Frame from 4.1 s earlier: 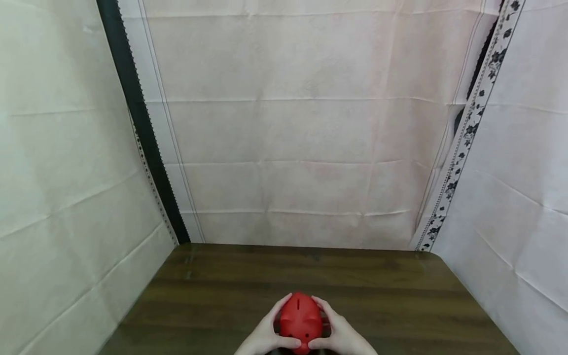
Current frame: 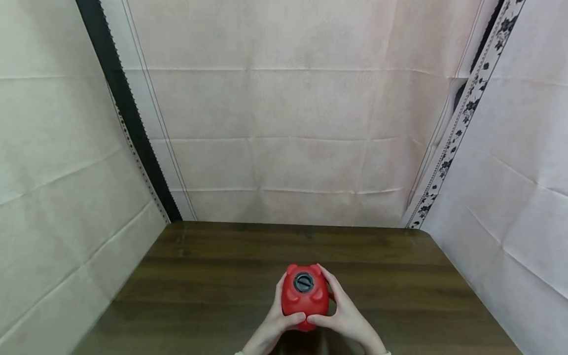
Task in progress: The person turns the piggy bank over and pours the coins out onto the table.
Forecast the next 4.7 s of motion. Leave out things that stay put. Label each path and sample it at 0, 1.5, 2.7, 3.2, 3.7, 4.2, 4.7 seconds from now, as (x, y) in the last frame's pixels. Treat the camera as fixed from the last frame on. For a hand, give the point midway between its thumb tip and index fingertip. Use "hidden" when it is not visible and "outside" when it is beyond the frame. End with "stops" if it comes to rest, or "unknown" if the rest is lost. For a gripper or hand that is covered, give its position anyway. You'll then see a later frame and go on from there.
red piggy bank: (305, 296) (302, 294) (309, 305) (305, 306) (307, 311) (297, 295) (293, 292)
black round stopper: (304, 283) (308, 282) (317, 295) (312, 294) (313, 297) (324, 281) (346, 282)
left hand: (296, 286) (298, 284) (305, 294) (300, 295) (302, 298) (288, 288) (284, 285)
right hand: (310, 288) (304, 283) (311, 297) (308, 295) (310, 296) (321, 280) (343, 282)

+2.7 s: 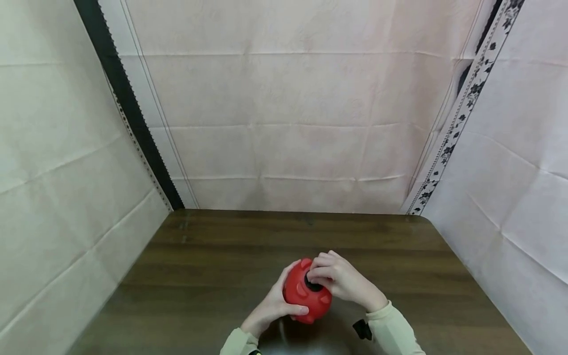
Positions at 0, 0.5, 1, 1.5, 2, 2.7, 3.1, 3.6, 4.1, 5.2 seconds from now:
red piggy bank: (306, 291) (303, 292) (305, 296) (295, 282) (292, 278) (292, 284) (301, 289) (306, 288) (301, 274) (291, 275)
black round stopper: (313, 281) (309, 280) (310, 284) (321, 268) (342, 269) (346, 298) (345, 298) hidden hidden (342, 302)
left hand: (303, 281) (298, 282) (300, 284) (286, 274) (283, 272) (283, 277) (291, 280) (295, 278) (281, 275) (277, 270)
right hand: (308, 283) (305, 281) (307, 282) (318, 267) (340, 269) (345, 301) (338, 301) (308, 281) (303, 265) (267, 289)

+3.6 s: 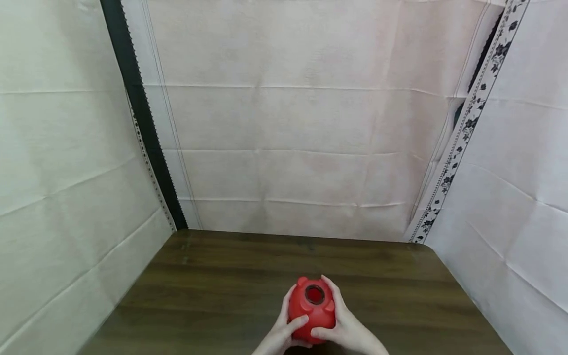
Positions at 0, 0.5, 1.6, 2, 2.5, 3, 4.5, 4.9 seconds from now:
red piggy bank: (311, 310) (308, 294) (297, 294) (299, 294) (300, 289) (299, 285) (305, 295) (306, 275)
left hand: (300, 298) (286, 296) (283, 289) (285, 292) (278, 296) (277, 296) (285, 292) (289, 264)
right hand: (314, 302) (309, 285) (273, 308) (280, 301) (293, 297) (300, 290) (313, 290) (316, 270)

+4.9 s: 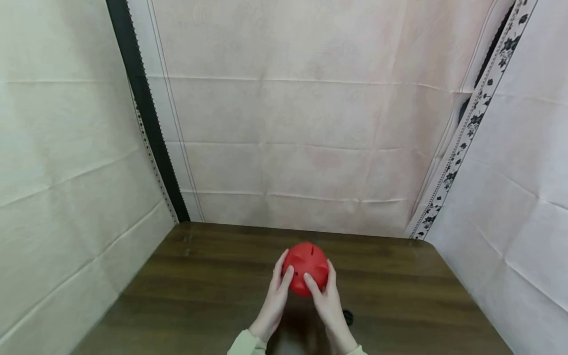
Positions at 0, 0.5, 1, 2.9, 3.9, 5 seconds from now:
red piggy bank: (305, 269) (297, 286) (298, 285) (299, 277) (300, 284) (296, 278)
left hand: (290, 258) (280, 272) (282, 269) (289, 263) (290, 272) (283, 262)
right hand: (316, 264) (305, 277) (305, 276) (305, 263) (306, 270) (302, 258)

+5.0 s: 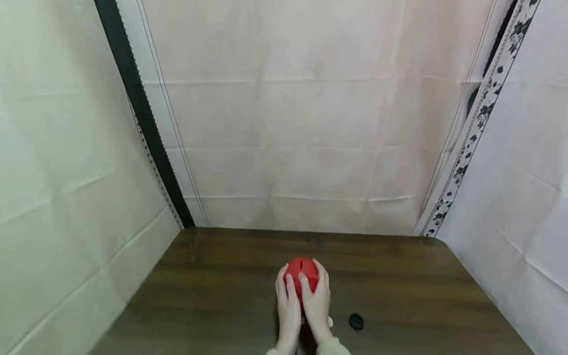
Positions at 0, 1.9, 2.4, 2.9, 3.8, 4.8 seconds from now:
red piggy bank: (302, 282) (306, 269) (306, 277) (306, 282) (306, 289) (309, 276)
right hand: (307, 262) (320, 262) (315, 265) unknown

